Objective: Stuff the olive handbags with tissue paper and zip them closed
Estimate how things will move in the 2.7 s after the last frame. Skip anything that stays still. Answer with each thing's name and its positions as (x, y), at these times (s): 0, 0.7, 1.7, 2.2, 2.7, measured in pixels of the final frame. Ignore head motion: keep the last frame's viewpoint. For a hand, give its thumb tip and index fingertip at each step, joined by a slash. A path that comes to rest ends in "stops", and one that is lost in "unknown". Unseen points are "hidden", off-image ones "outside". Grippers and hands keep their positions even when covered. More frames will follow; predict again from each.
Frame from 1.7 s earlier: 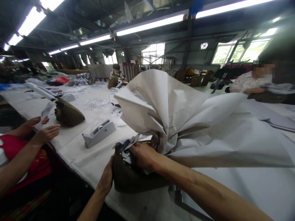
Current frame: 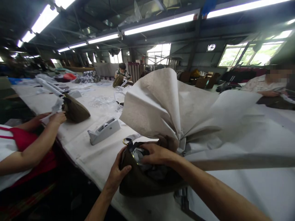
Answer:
olive handbag with white-wrapped handle: (148, 176) (153, 175) (152, 176) (154, 174) (153, 179)
large sheet of white tissue paper: (187, 126) (189, 124) (184, 127) (180, 122) (177, 129)
left hand: (130, 163)/(125, 148) (132, 158)/(132, 148) (136, 160)/(136, 151) (138, 152)/(137, 145) (146, 154)/(143, 151)
right hand: (141, 159)/(136, 152) (151, 155)/(149, 150) (145, 151)/(139, 149) (139, 163)/(138, 165) (186, 173)/(188, 180)

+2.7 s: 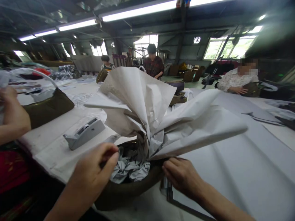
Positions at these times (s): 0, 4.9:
olive handbag with white-wrapped handle: (131, 181) (117, 171)
large sheet of white tissue paper: (154, 126) (137, 185)
right hand: (165, 169)/(167, 175) (159, 180)/(148, 154)

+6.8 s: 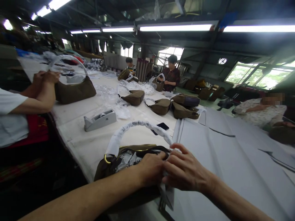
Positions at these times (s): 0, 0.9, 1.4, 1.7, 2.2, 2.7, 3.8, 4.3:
olive handbag with white-wrapped handle: (131, 178) (139, 177) (134, 176) (133, 182) (135, 179) (134, 178) (133, 179) (129, 180)
large sheet of white tissue paper: (141, 161) (151, 166) (147, 169) (144, 170) (140, 167) (128, 162) (131, 173) (126, 171)
right hand: (161, 187)/(161, 174) (174, 170)/(171, 172) (166, 191)/(164, 186) (167, 195)/(169, 182) (163, 176)/(168, 181) (145, 173)/(145, 174) (108, 162)/(113, 155) (108, 155)/(105, 153)

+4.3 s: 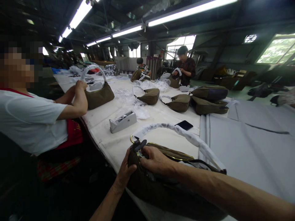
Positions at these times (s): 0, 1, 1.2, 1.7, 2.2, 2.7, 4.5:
olive handbag with white-wrapped handle: (171, 187) (172, 186) (170, 184) (173, 184) (172, 186) (169, 177) (171, 173)
large sheet of white tissue paper: (166, 177) (166, 171) (163, 169) (161, 166) (174, 170) (171, 159) hidden
left hand: (136, 163)/(136, 143) (139, 160)/(134, 149) (140, 160)/(133, 151) (141, 164)/(132, 151) (156, 178)/(153, 180) (183, 191)/(184, 183) (143, 147)/(139, 139)
right hand: (143, 159)/(140, 157) (169, 170)/(168, 164) (181, 167)/(178, 165) (167, 169)/(167, 159) (208, 191)/(214, 194) (216, 193)/(205, 185) unknown

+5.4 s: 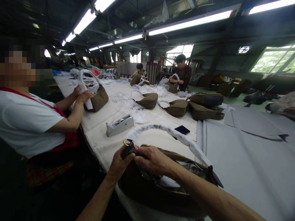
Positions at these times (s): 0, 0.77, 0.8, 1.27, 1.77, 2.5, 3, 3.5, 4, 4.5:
olive handbag with white-wrapped handle: (164, 185) (163, 155) (159, 153) (163, 181) (181, 194) (177, 187) (197, 191) outside (187, 208) (190, 213)
large sheet of white tissue paper: (167, 180) (178, 149) (171, 149) (184, 165) (199, 181) (202, 179) (205, 177) outside (194, 215) outside
left hand: (134, 153)/(135, 149) (142, 157)/(137, 148) (145, 167)/(141, 158) (151, 161)/(150, 146) (159, 190)/(171, 176) (189, 190)/(182, 182) (207, 185)/(190, 173) unknown
right hand: (137, 159)/(135, 160) (152, 161)/(157, 162) (155, 167)/(159, 168) (189, 183)/(183, 175) (210, 218)/(196, 208) (200, 207)/(206, 215) (229, 216)/(229, 217) (199, 202)/(192, 192) (184, 177)/(185, 174) (180, 185)/(183, 186)

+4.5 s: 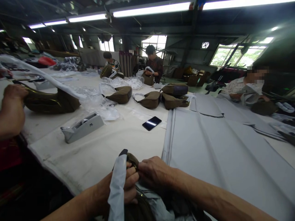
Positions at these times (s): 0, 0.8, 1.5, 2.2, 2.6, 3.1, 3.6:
olive handbag with white-wrapped handle: (145, 200) outside outside outside (148, 213) (148, 213) (155, 213)
large sheet of white tissue paper: (156, 203) (171, 208) (164, 208) (137, 192) (138, 189) (137, 186) (141, 186)
left hand: (140, 203)/(134, 192) (145, 191)/(134, 185) (155, 212)/(148, 202) outside outside outside outside
right hand: (139, 177)/(143, 177) outside outside outside outside outside outside

